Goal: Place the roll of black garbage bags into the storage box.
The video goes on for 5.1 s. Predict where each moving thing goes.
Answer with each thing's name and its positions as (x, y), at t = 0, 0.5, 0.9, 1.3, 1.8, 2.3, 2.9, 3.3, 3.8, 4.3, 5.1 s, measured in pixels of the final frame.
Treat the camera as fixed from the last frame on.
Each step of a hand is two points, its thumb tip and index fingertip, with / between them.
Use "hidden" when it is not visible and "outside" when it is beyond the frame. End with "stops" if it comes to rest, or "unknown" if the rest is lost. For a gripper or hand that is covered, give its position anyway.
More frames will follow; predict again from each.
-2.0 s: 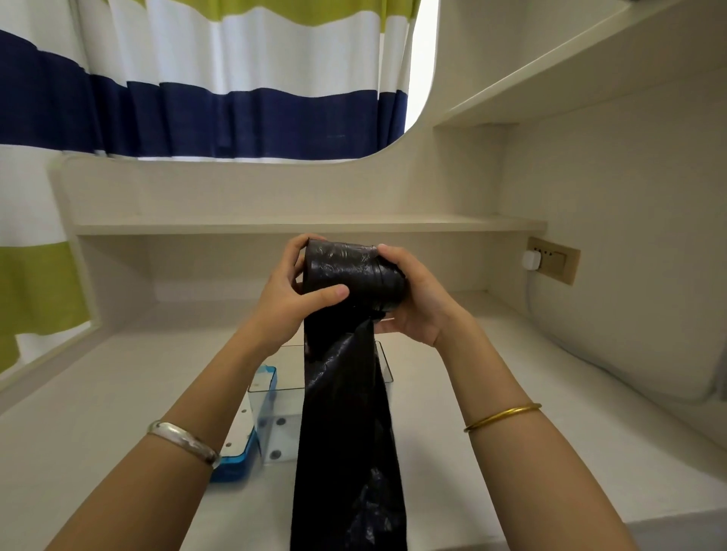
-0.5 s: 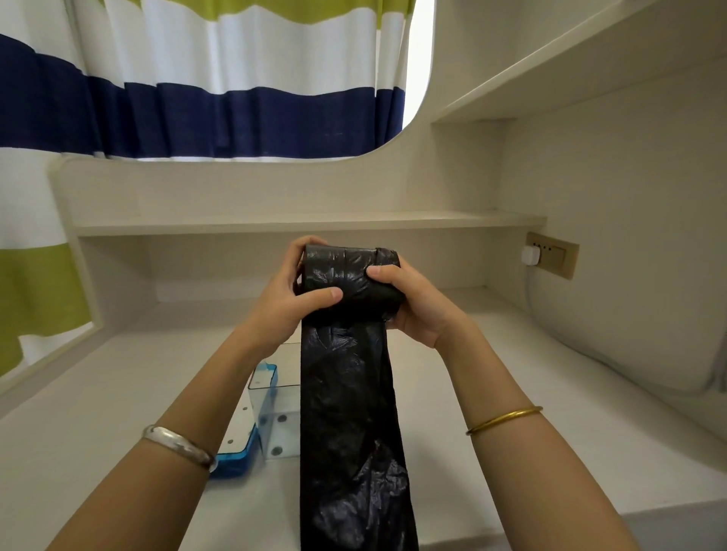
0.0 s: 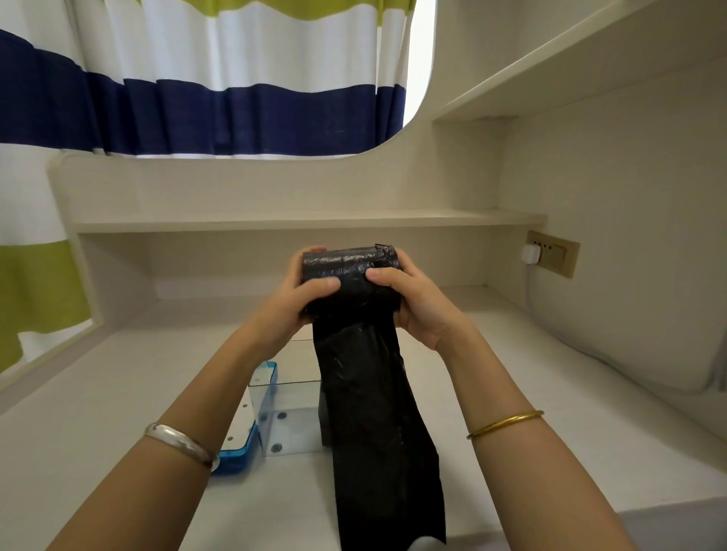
roll of black garbage bags: (350, 281) (349, 287) (353, 286) (358, 282) (355, 288) (359, 296) (359, 299) (359, 297) stops
left hand: (343, 290)/(338, 251) (342, 284)/(342, 264) (345, 305)/(337, 254) (347, 271)/(347, 255) (346, 283)/(348, 271) (356, 308)/(341, 263) (354, 291)/(347, 275) (353, 297)/(345, 273) (359, 326)/(345, 263) (354, 295)/(354, 281) (363, 327)/(352, 264)
right hand: (363, 278)/(361, 261) (362, 286)/(357, 270) (366, 284)/(355, 270) (367, 277)/(357, 268) (366, 290)/(365, 261) (373, 284)/(368, 271) (372, 284)/(371, 270) (375, 285)/(369, 276) (378, 280)/(360, 278) (377, 284)/(371, 281) (385, 281)/(369, 281)

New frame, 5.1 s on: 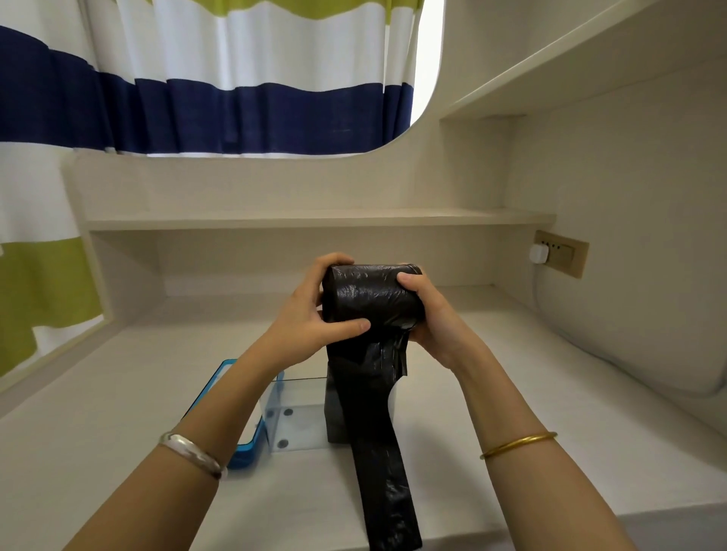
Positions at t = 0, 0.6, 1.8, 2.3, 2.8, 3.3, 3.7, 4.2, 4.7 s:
left hand: (370, 324)/(359, 262) (361, 293)/(357, 274) (361, 311)/(360, 283) (362, 324)/(351, 270) (373, 331)/(356, 260) (360, 303)/(356, 283) (356, 308)/(358, 286) (354, 305)/(364, 293) (353, 292)/(367, 290)
right hand: (391, 278)/(375, 279) (387, 272)/(381, 266) (389, 275)/(387, 269) (389, 275)/(383, 281) (389, 270)/(379, 287) (395, 264)/(382, 279) (387, 265)/(372, 277) (385, 279)/(380, 275) (382, 292)/(381, 265)

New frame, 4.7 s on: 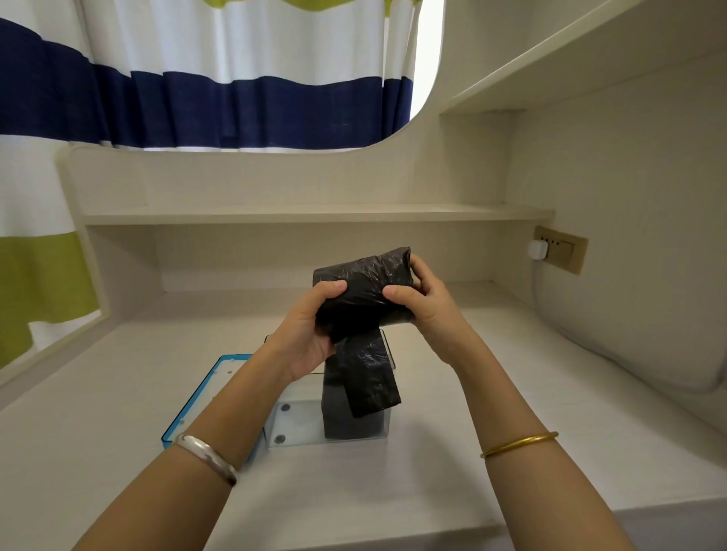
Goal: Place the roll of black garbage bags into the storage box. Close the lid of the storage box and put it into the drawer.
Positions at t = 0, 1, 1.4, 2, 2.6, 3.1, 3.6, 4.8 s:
roll of black garbage bags: (362, 292) (356, 298) (343, 301) (306, 298) (283, 304) (267, 360) (271, 408) (267, 412)
blue plastic box lid: (208, 394) (208, 394) (208, 394) (208, 394) (208, 394) (208, 394) (208, 394) (182, 384)
left hand: (350, 288)/(365, 285) (339, 287)/(354, 285) (321, 284)/(350, 297) (304, 282)/(338, 312) (272, 274)/(302, 305) (249, 287)/(259, 305) (245, 334)/(250, 338) (233, 359)/(221, 366)
right hand: (380, 288)/(379, 261) (375, 278)/(373, 270) (363, 296)/(358, 258) (339, 331)/(335, 215) (309, 312)/(319, 269) (275, 358)/(292, 322) (262, 388)/(294, 360) (312, 323)/(314, 331)

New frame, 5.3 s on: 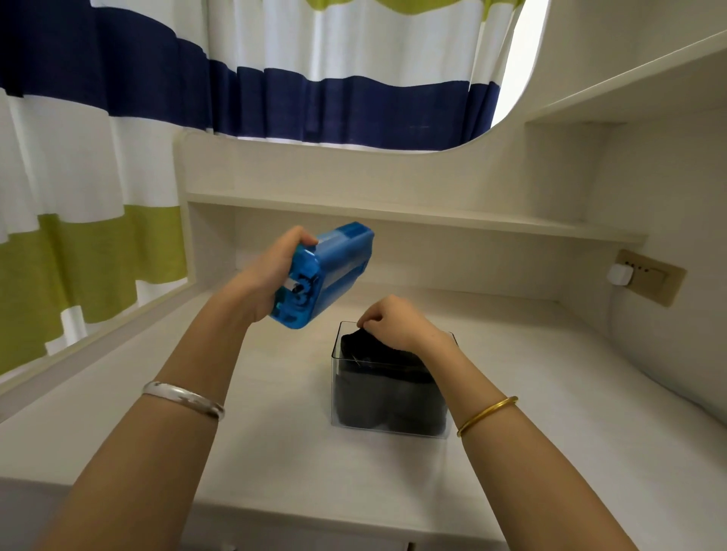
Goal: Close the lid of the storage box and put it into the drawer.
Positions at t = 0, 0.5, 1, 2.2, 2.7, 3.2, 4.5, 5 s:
blue plastic box lid: (325, 275) (353, 279) (366, 272) (399, 337) (400, 332) (398, 339) (394, 355) (394, 355)
left hand: (321, 242)/(320, 272) (329, 248)/(346, 269) (327, 237)/(369, 259) (349, 311)/(343, 330) unknown
right hand: (372, 320)/(357, 326) (358, 333)/(372, 338) (456, 281)/(435, 282) (448, 320)/(455, 343) (448, 313)/(456, 337) (447, 325)/(452, 335) (308, 450)/(303, 448) (283, 525)/(277, 518)

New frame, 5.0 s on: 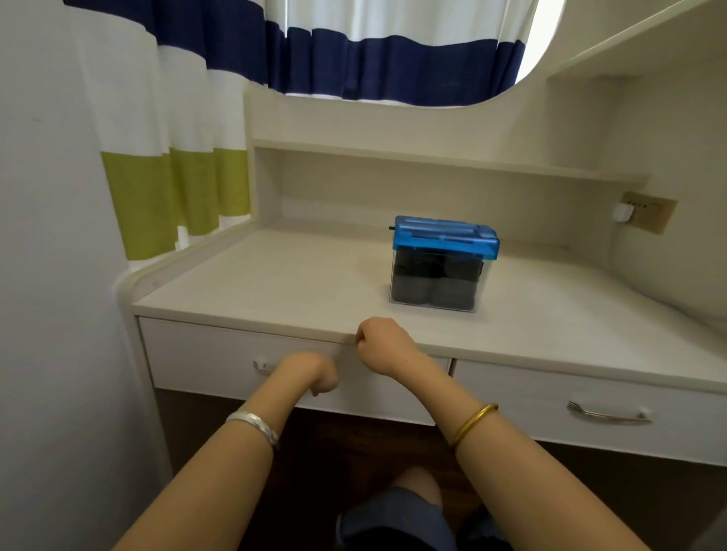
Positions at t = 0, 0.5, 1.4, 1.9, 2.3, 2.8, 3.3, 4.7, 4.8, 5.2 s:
roll of black garbage bags: (415, 276) (415, 276) (415, 276) (415, 276) (415, 276) (412, 280) (382, 301) hidden hidden hidden
clear plastic storage box: (437, 277) (437, 277) (437, 277) (437, 277) (437, 277) (433, 285) (408, 305) hidden hidden (362, 368)
blue plastic box lid: (445, 236) (445, 236) (445, 236) (445, 236) (440, 237) (439, 244) (419, 248) (362, 378) (359, 386) (358, 401)
white drawer with metal handle: (276, 370) (278, 393) (237, 491) stops
left hand: (318, 381)/(312, 386) (314, 348)/(309, 367) (358, 314)/(355, 326) (403, 220)/(390, 235) (411, 215)/(388, 205) (406, 220)/(405, 221) (381, 220)/(386, 227) (330, 366)/(324, 350) (325, 381)/(317, 367) (320, 424)/(308, 402)
right hand: (368, 341)/(360, 344) (356, 353)/(356, 360) (356, 367)/(335, 383) (474, 227)/(467, 226) (482, 222)/(485, 229) (472, 229)/(477, 238) (459, 236)/(469, 247) (390, 392)/(402, 379) (387, 407)/(399, 391) (384, 444)/(393, 399)

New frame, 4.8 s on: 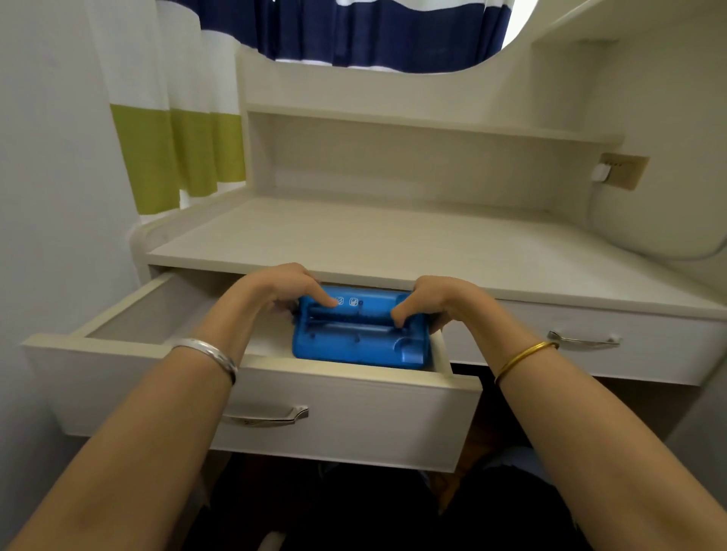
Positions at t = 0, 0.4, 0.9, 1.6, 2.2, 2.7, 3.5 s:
blue plastic box lid: (362, 327) (361, 343) (356, 352) (365, 350) (365, 350) (365, 350) hidden
white drawer with metal handle: (254, 410) (254, 410) (254, 410) (254, 410) (266, 404) (288, 371) (291, 324)
left hand: (336, 308)/(327, 300) (333, 345)/(320, 330) (327, 358)/(316, 343) (345, 351)/(317, 351) (354, 374)/(345, 338) (355, 341)/(360, 263) (363, 293)/(360, 257)
right hand: (392, 327)/(401, 317) (390, 360)/(395, 328) (394, 361)/(389, 346) (327, 360)/(369, 358) (357, 378)/(372, 348) (368, 340)/(370, 255) (369, 293)/(368, 267)

